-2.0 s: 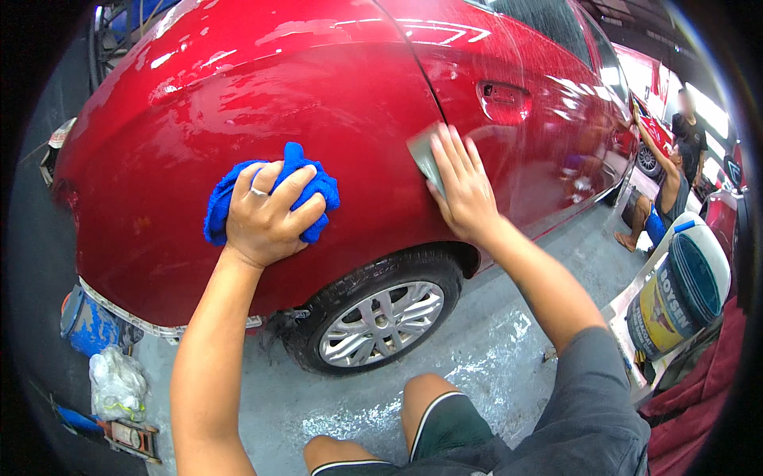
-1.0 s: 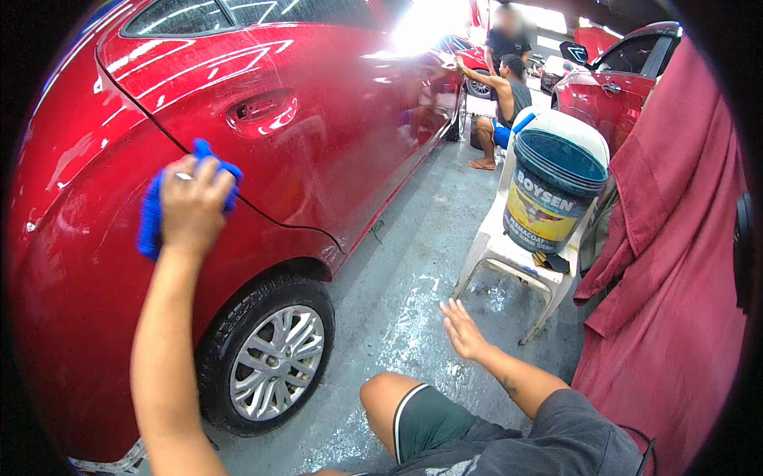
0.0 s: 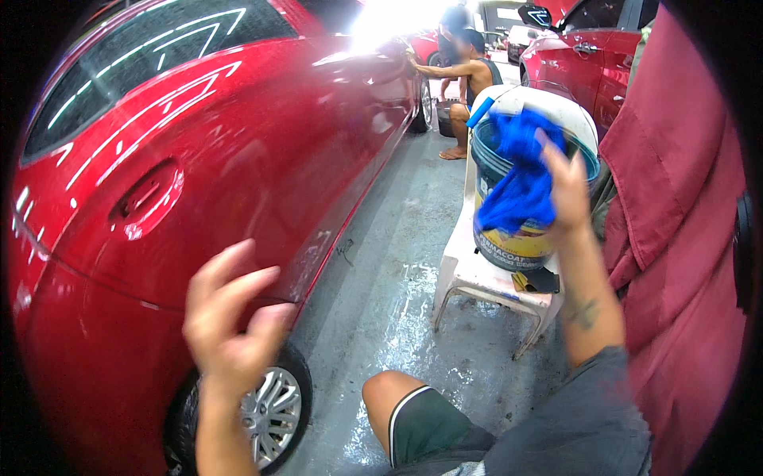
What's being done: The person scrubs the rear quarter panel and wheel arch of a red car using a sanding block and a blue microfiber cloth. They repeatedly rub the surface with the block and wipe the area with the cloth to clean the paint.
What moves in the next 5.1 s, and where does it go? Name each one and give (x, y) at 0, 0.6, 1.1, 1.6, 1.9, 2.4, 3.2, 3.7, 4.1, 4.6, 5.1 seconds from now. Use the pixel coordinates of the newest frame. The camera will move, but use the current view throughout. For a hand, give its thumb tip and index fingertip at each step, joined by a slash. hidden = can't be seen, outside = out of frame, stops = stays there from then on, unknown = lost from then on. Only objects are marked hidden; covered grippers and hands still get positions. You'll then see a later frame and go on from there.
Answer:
blue microfiber cloth: (520, 173) hidden hidden (536, 164) (532, 106) (313, 385) (153, 403) (63, 290) (191, 339) (91, 423) (103, 433)
gray-green sanding block: hidden hidden hidden hidden hidden hidden (324, 391) (335, 395) (341, 366) (136, 331) (67, 297)
right hand: (542, 138)/(537, 119) (515, 211)/(499, 202) (511, 209)/(493, 200) (538, 175)/(525, 162) (533, 105)/(524, 77) (309, 390)/(302, 361) (324, 401)/(327, 392) (337, 400)/(335, 390) (334, 367)/(335, 350) (168, 346)/(140, 332) (91, 329)/(69, 298)

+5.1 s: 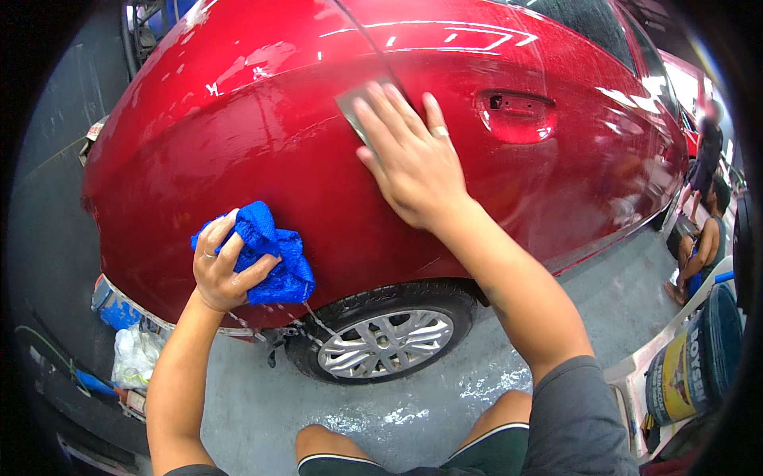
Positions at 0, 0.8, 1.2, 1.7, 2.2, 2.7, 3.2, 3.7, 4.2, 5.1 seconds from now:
blue microfiber cloth: (259, 253) (261, 255) (262, 254) (248, 257) (256, 257) (259, 257) (258, 252) (403, 192) outside (190, 31)
gray-green sanding block: (364, 113) (351, 75) (354, 90) (457, 258) (388, 175) (364, 113) (481, 279) (521, 357) (532, 282) (334, 61)
left hand: (271, 266)/(270, 260) (277, 263)/(279, 264) (268, 263)/(270, 260) (249, 259)/(250, 253) (257, 260)/(256, 255) (269, 264)/(273, 261) (279, 264)/(277, 250) (412, 211)/(415, 194) outside (194, 38)/(197, 25)
right hand: (367, 165)/(365, 116) (358, 123)/(354, 73) (363, 148)/(360, 101) (456, 290)/(450, 261) (396, 236)/(389, 188) (374, 163)/(369, 112) (510, 385)/(515, 363) (533, 357)/(536, 342) (547, 275)/(537, 265) (311, 89)/(319, 46)

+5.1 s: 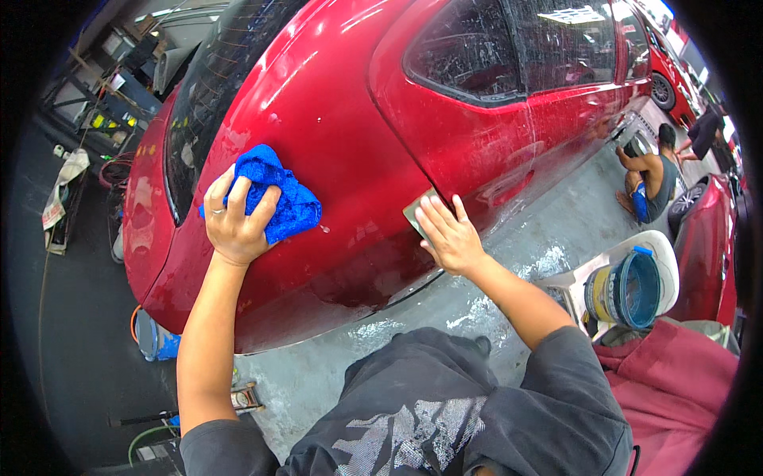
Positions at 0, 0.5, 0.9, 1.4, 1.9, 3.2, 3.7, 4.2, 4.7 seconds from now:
blue microfiber cloth: (268, 195) (266, 196) (264, 196) (267, 196) (266, 205) (417, 204) (310, 364) (295, 397) (396, 448)
gray-green sanding block: (423, 212) (387, 175) (375, 171) (461, 253) (333, 158) hidden (472, 382) (397, 399) hidden
left hand: (286, 205)/(276, 189) (283, 204)/(274, 188) (286, 208)/(271, 188) (289, 206)/(272, 186) (286, 212)/(271, 210) (436, 220)/(435, 212) (319, 377)/(317, 368) (311, 409)/(300, 394) outside
right hand: (410, 228)/(406, 193) (399, 218)/(393, 180) (388, 217)/(383, 178) (459, 273)/(457, 246) (337, 205)/(324, 164) (539, 330)/(543, 328) (473, 390)/(479, 382) (399, 400)/(403, 391) (417, 449)/(395, 431)

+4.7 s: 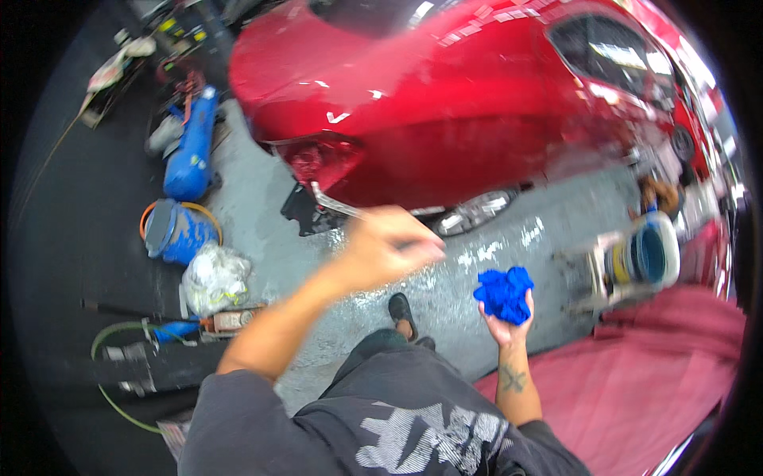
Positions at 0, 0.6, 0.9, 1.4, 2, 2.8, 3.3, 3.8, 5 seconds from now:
blue microfiber cloth: (504, 294) (487, 374) (450, 408) (431, 448) (479, 404) (585, 284) (633, 242) (659, 246) (668, 216)
gray-green sanding block: hidden hidden hidden hidden hidden hidden hidden (631, 166) (500, 282)
left hand: (422, 265)/(427, 247) (151, 468)/(157, 472) (132, 414)/(138, 417) (88, 378)/(96, 378) (163, 445)/(175, 450) (596, 264)/(598, 257) (639, 229)/(639, 225) (626, 166)/(623, 169) (498, 277)/(489, 279)
right hand: (529, 287)/(506, 272) (514, 381)/(502, 360) (477, 419)/(467, 394) (456, 466)/(450, 438) (501, 418)/(489, 389) (586, 297)/(593, 255) (633, 249)/(641, 220) (663, 247)/(660, 235) (679, 206)/(666, 205)

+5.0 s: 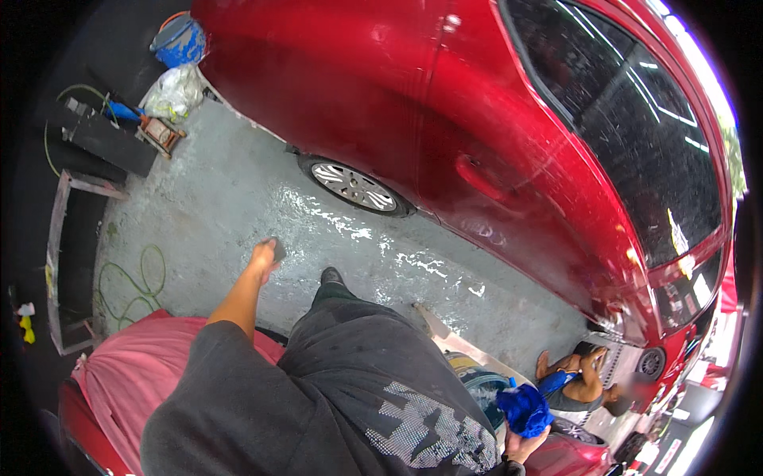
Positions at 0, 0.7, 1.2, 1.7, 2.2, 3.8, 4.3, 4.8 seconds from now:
blue microfiber cloth: (525, 409) (468, 40) outside outside outside hidden hidden (410, 5)
gray-green sanding block: (278, 250) (347, 215) (410, 186) (372, 164) (346, 152) (402, 185) (410, 147) (402, 141)
left hand: (275, 242)/(275, 240) (335, 156)/(330, 160) (432, 180)/(396, 179) (376, 152)/(347, 160) (348, 143)/(329, 151) (434, 198)/(397, 178) (448, 181)/(419, 144) (441, 172)/(413, 134)
right hand: (548, 418)/(537, 398) (464, 29)/(469, 4) outside outside outside unknown

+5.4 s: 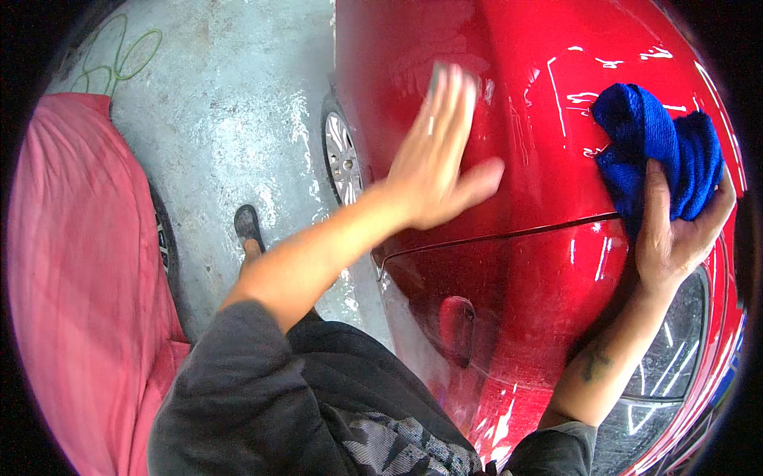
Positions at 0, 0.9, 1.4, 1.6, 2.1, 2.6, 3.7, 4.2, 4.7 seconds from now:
blue microfiber cloth: (653, 155) (617, 148) (613, 140) (615, 154) (613, 147) (610, 152) (611, 136) (612, 142) (583, 101)
gray-green sanding block: (441, 82) outside (442, 103) (442, 149) (434, 198) (471, 188) hidden hidden hidden
left hand: (500, 175)/(466, 85) (513, 31)/outside outside (491, 237)/(459, 152) (467, 279)/(448, 206) (502, 283)/(490, 188) (410, 55)/(370, 34) (379, 43)/(357, 34) (350, 51)/(337, 52)
right hand: (662, 156)/(698, 145) (625, 163)/(655, 136) (620, 159)/(653, 124) (622, 172)/(653, 137) (622, 165)/(656, 127) (619, 169)/(649, 138) (617, 149)/(652, 108) (623, 153)/(650, 113) (602, 126)/(587, 72)

